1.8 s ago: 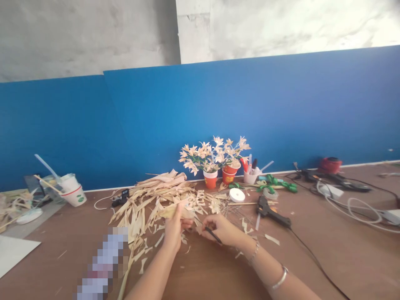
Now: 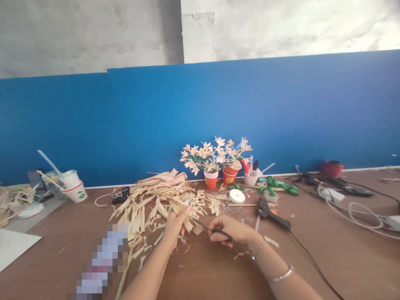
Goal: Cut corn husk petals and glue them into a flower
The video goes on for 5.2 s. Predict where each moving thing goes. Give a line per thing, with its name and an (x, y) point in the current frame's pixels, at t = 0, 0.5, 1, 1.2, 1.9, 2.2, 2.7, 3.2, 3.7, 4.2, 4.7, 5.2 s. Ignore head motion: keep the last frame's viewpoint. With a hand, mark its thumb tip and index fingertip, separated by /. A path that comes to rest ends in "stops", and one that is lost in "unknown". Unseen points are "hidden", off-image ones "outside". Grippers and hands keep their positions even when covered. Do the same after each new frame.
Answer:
black-handled scissors: (209, 229) (211, 229) (214, 230) (220, 229) (213, 232) (210, 226) (204, 226) (204, 226) (206, 226) (205, 227) (206, 227) (209, 230)
pale corn husk piece: (182, 211) (182, 211) (183, 212) (182, 210) (175, 206) (171, 204) (175, 206) (176, 207) (176, 206) (176, 206) (177, 207) (181, 209)
left hand: (191, 207)/(189, 220) (192, 208)/(190, 220) (191, 207)/(187, 221) (185, 204)/(182, 219) (182, 202)/(183, 204) (178, 202)/(182, 208) (181, 203)/(185, 209) (182, 203)/(186, 210) (183, 203)/(187, 211) (184, 203)/(186, 211) (185, 203)/(187, 214) (189, 207)/(188, 223)
right hand: (211, 240)/(211, 239) (214, 241)/(213, 240) (217, 241)/(215, 239) (224, 238)/(225, 240) (211, 242)/(211, 237) (208, 237)/(208, 232) (200, 233)/(203, 232) (200, 233)/(204, 233) (201, 233)/(205, 233) (201, 235)/(205, 234) (205, 236)/(206, 236) (212, 240)/(211, 238)

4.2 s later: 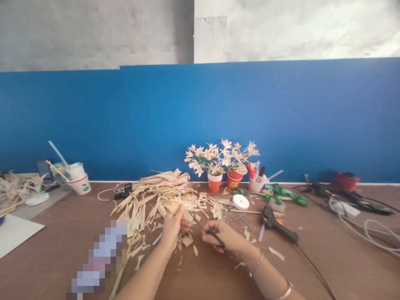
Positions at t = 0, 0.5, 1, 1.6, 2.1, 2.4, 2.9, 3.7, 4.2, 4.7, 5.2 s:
black-handled scissors: (206, 231) (207, 232) (210, 235) (210, 236) (209, 238) (210, 238) (209, 236) (210, 234) (208, 231) (208, 232) (214, 232)
left hand: (185, 204)/(187, 213) (187, 205)/(188, 216) (191, 209)/(188, 225) (186, 205)/(184, 220) (188, 206)/(186, 221) (190, 207)/(185, 222) (187, 206)/(185, 220) (183, 203)/(186, 210) (182, 204)/(185, 211) (185, 204)/(187, 208) (188, 207)/(187, 213)
right hand: (202, 239)/(205, 239) (205, 241)/(207, 241) (212, 245)/(212, 244) (209, 247)/(209, 244) (211, 250)/(209, 247) (213, 250)/(210, 248) (212, 248)/(210, 246) (208, 242)/(207, 240) (207, 242)/(207, 239) (205, 241)/(206, 238) (214, 242)/(215, 241)

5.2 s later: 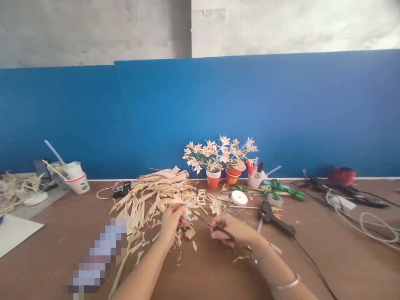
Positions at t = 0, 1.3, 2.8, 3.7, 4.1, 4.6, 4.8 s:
left hand: (187, 204)/(186, 209) (190, 205)/(185, 218) (183, 202)/(184, 209) (184, 202)/(186, 214) stops
right hand: (213, 237)/(213, 236) (211, 240)/(211, 238) (212, 241)/(211, 238) (202, 237)/(203, 235) stops

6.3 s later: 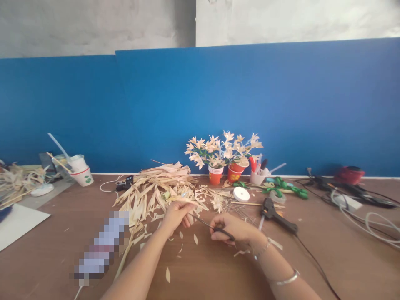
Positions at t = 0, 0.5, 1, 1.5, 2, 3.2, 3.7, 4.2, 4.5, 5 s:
black-handled scissors: (212, 227) (213, 226) (211, 228) (213, 228) (214, 225) (211, 222) (215, 217) (211, 217) (214, 214) (209, 211)
pale corn husk piece: (186, 201) (184, 199) (185, 200) (184, 200) (182, 199) (182, 201) (179, 196) (179, 195) (183, 200) (193, 214)
left hand: (195, 204)/(195, 209) (190, 200)/(191, 205) (192, 201)/(190, 211) (192, 201)/(191, 211) (191, 200)/(191, 203) (193, 200)/(193, 202) (183, 195)/(181, 205) (181, 195)/(178, 200) (189, 201)/(186, 202) (204, 215)/(204, 210)
right hand: (213, 238)/(213, 236) (212, 237)/(212, 235) (213, 239)/(212, 238) (213, 238)/(213, 238) (213, 235)/(213, 234) (210, 231)/(211, 230) (213, 226)/(216, 221) (203, 223)/(208, 220) (203, 218)/(206, 208) (202, 218)/(206, 208)

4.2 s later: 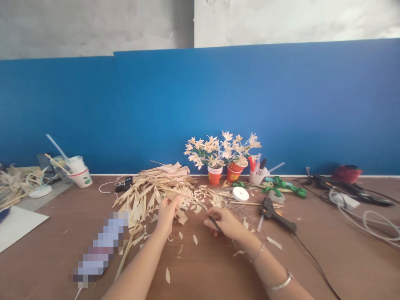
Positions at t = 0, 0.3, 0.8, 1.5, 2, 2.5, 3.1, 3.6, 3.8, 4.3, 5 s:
black-handled scissors: (210, 217) (213, 214) (208, 212) (204, 221) (203, 223) (202, 217) (217, 205) (214, 205) (214, 205) (215, 204) (201, 222)
pale corn husk piece: (178, 196) (182, 200) (192, 214) (172, 204) (184, 209) (189, 208) (192, 215) (197, 221) (198, 219) (197, 214) (181, 203)
left hand: (180, 195)/(177, 201) (188, 202)/(185, 202) (204, 215)/(204, 210) (179, 195)/(181, 198) (186, 200)/(189, 207) (187, 202)/(190, 205) (196, 204)/(196, 205) (202, 215)/(201, 215) (201, 214)/(201, 214) (198, 216)/(198, 214) (185, 196)/(181, 208)
right hand: (203, 223)/(208, 220) (202, 218)/(206, 209) (201, 218)/(205, 208) (196, 227)/(201, 223) (195, 226)/(198, 223) (192, 220)/(199, 221) (203, 210)/(208, 206) (202, 216)/(208, 209) (202, 215)/(208, 209) (203, 211)/(209, 207) (195, 228)/(196, 228)

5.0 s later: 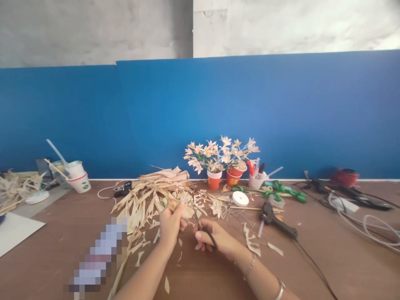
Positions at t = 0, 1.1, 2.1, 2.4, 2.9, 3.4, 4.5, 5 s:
black-handled scissors: (201, 227) (201, 226) (205, 228) (205, 229) (205, 228) (206, 230) (207, 235) (206, 235)
right hand: (195, 235)/(196, 234) (195, 230)/(199, 233) (200, 237)/(205, 239) (201, 239)/(206, 239) (199, 235)/(205, 238) (201, 239)/(207, 241) (203, 247)/(207, 246) (202, 248)/(206, 247)

